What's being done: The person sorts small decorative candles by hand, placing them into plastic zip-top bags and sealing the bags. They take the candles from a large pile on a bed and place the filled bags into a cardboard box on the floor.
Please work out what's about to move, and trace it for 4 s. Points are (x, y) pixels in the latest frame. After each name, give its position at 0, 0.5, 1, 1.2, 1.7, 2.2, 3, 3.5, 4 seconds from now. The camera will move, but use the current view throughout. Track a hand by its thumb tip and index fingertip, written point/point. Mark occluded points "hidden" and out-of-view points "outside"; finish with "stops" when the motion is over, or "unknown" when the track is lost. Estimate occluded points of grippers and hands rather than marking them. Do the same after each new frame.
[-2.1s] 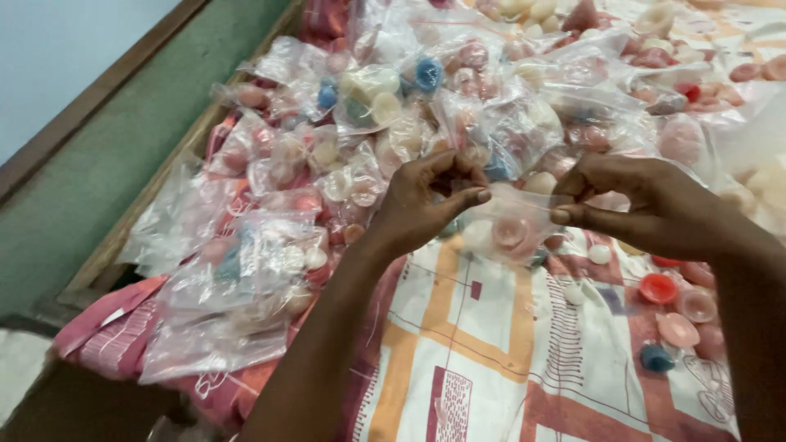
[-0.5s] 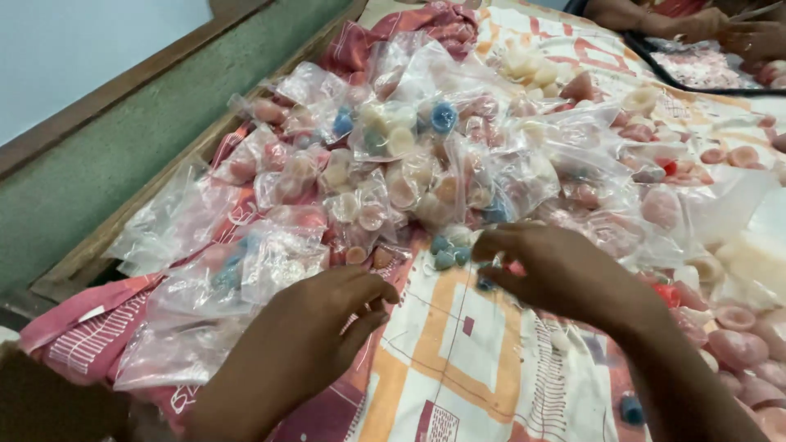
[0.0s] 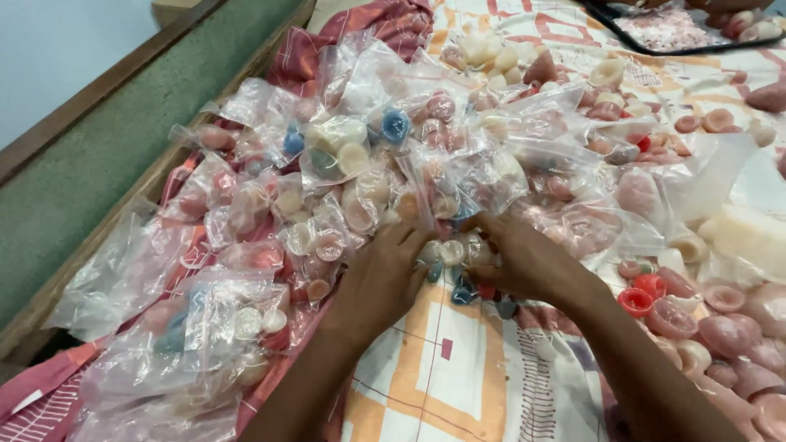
zip bag of cream candles: (452, 252) (443, 265) (474, 234) (471, 228) (462, 246) (478, 265) (471, 291) (478, 300) (486, 308)
left hand: (428, 272)/(435, 234) (426, 269)/(425, 236) (416, 230)/(436, 221) (415, 226)/(430, 194) (427, 236)/(420, 194) (425, 252)/(432, 186) (433, 242)/(432, 220) (452, 252)/(455, 222) (468, 273)/(481, 260)
right hand: (471, 275)/(462, 229) (449, 290)/(456, 243) (524, 247)/(509, 220) (528, 205)/(498, 195) (492, 227)/(484, 197) (495, 259)/(488, 237) (507, 247)/(495, 251) (501, 271)/(496, 246) (502, 267)/(501, 250)

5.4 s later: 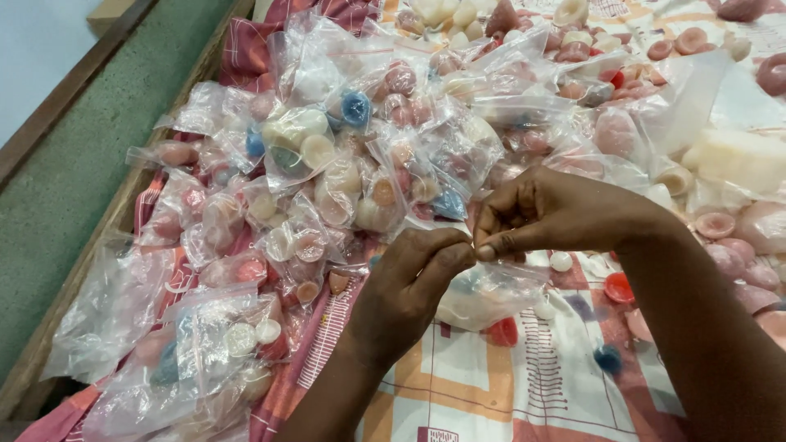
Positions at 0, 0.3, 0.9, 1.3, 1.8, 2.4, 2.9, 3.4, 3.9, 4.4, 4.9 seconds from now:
zip bag of cream candles: (479, 285) (478, 277) (463, 271) (428, 244) (426, 251) (421, 247) (433, 256) (443, 274) (461, 250) stops
small cream candle: hidden hidden hidden (489, 202) (489, 202) (492, 203) (506, 207) hidden hidden hidden hidden
left hand: (462, 270)/(470, 250) (458, 266)/(459, 250) (452, 245)/(438, 226) (419, 225)/(405, 217) (404, 216)/(399, 203) (395, 210)/(393, 198) (420, 227)/(425, 208) (439, 240)/(433, 228) (419, 218)/(403, 210) (404, 214)/(391, 191) (395, 212)/(377, 181)
right hand: (486, 253)/(484, 256) (483, 223)/(482, 235) (491, 258)/(457, 217) (502, 190)/(492, 163) (515, 275)/(506, 251) (505, 209)/(480, 195) (503, 217)/(497, 186) (473, 246)/(451, 223) (501, 216)/(501, 198) (525, 183)/(514, 166) (530, 189)/(519, 165)

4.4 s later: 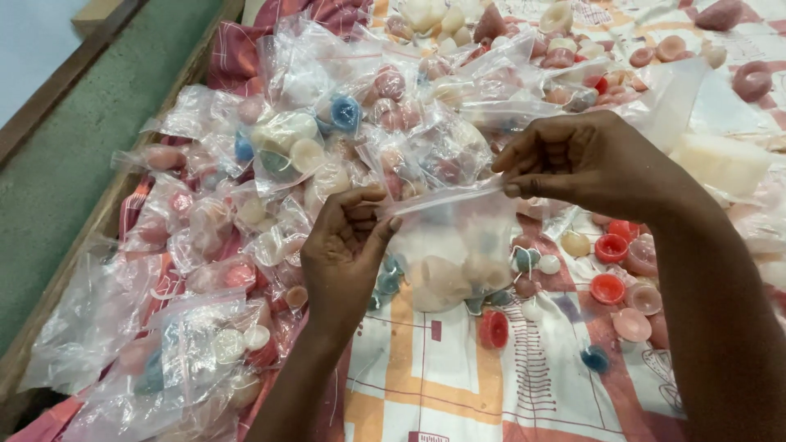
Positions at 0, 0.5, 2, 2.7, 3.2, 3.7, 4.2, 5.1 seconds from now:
zip bag of cream candles: (454, 249) (453, 250) (449, 258) (445, 262) (444, 264) (443, 267) (444, 266) (440, 254)
left hand: (396, 220)/(382, 198) (386, 219)/(368, 188) (400, 230)/(373, 211) (412, 240)/(388, 218) (416, 244)/(392, 223) (417, 243)/(391, 222) (423, 247)/(395, 224) (408, 228)/(387, 204)
right hand: (513, 189)/(503, 173) (519, 195)/(508, 172) (492, 212)/(487, 194) (479, 224)/(478, 208) (468, 234)/(465, 217) (455, 239)/(456, 222) (446, 246)/(449, 228) (461, 217)/(458, 194)

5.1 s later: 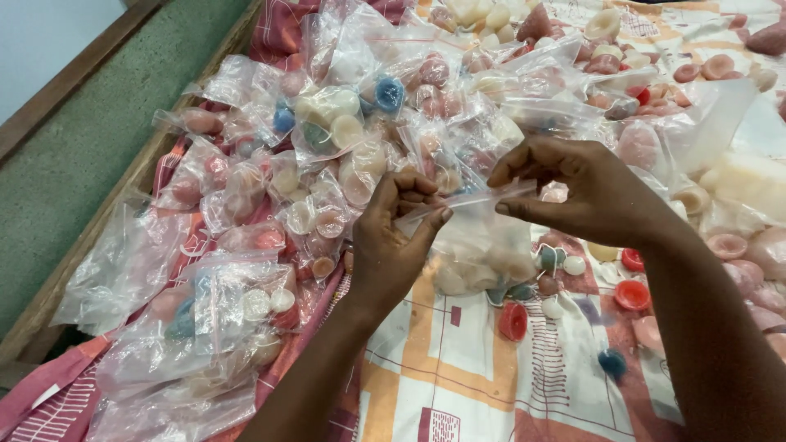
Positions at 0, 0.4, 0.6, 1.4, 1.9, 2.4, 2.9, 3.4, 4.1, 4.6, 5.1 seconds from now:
zip bag of cream candles: (479, 243) (482, 237) (483, 232) (475, 234) (471, 229) (474, 233) (472, 238) (472, 233) (469, 229) (456, 230) outside
left hand: (450, 214)/(432, 188) (436, 210)/(427, 200) (429, 208)/(428, 197) (414, 208)/(415, 195) (404, 211)/(414, 210) (438, 216)/(421, 193) (425, 220)/(434, 209) (424, 217)/(433, 211) (442, 230)/(424, 220) (427, 233)/(430, 212) outside
right hand: (504, 209)/(502, 186) (536, 189)/(532, 175) (545, 182)/(536, 167) (529, 204)/(517, 166) (537, 189)/(521, 181) (519, 199)/(506, 183) (523, 204)/(518, 191) (521, 200)/(516, 189) (522, 201)/(513, 189) (507, 207)/(492, 191) outside/(295, 439)

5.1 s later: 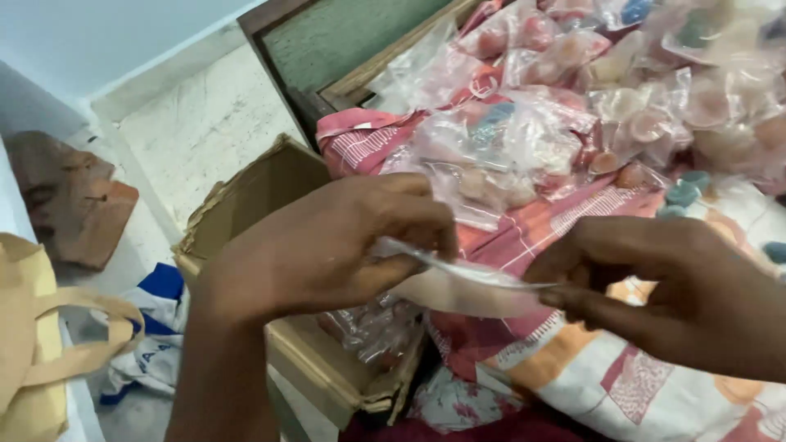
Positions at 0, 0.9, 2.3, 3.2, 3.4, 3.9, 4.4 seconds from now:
left hand: (433, 269)/(443, 250) (527, 235)/(559, 210) outside outside outside outside outside
right hand: (572, 294)/(552, 269) (576, 234)/(566, 218) outside outside outside outside outside

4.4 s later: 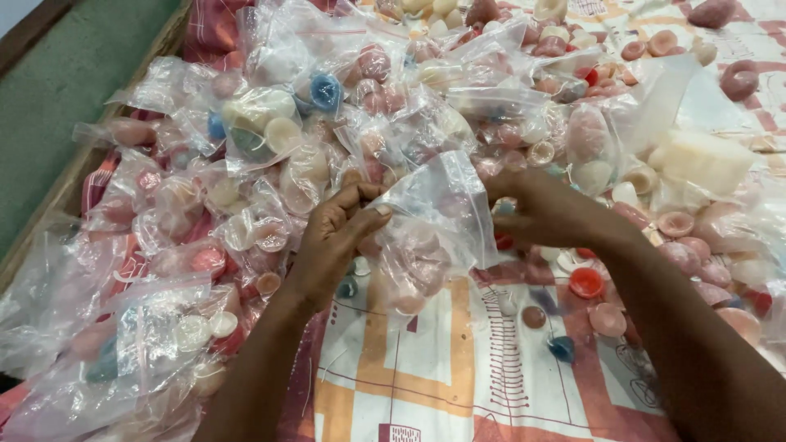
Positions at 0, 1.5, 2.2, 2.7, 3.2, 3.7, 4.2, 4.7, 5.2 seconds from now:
zip bag of pink candles: (430, 233) (451, 245) (452, 249) (453, 248) (448, 249) (444, 249) (450, 252) (467, 242) (454, 255)
bunch of small teal and mauve candles: (507, 211) (560, 183) stops
left hand: (379, 209)/(388, 201) (446, 243)/(446, 229) (449, 252)/(441, 230) (454, 263)/(441, 231) (453, 265)/(440, 235) (449, 257)/(443, 265) (450, 255)/(454, 256) (430, 240)/(424, 247) (444, 248)/(441, 252)
right hand: (484, 221)/(477, 214) (472, 257)/(468, 249) (472, 267)/(457, 248) (469, 260)/(461, 241) (462, 264)/(466, 251) (456, 258)/(467, 253) (470, 246)/(463, 253) (512, 205)/(522, 214) (475, 254)/(466, 244)

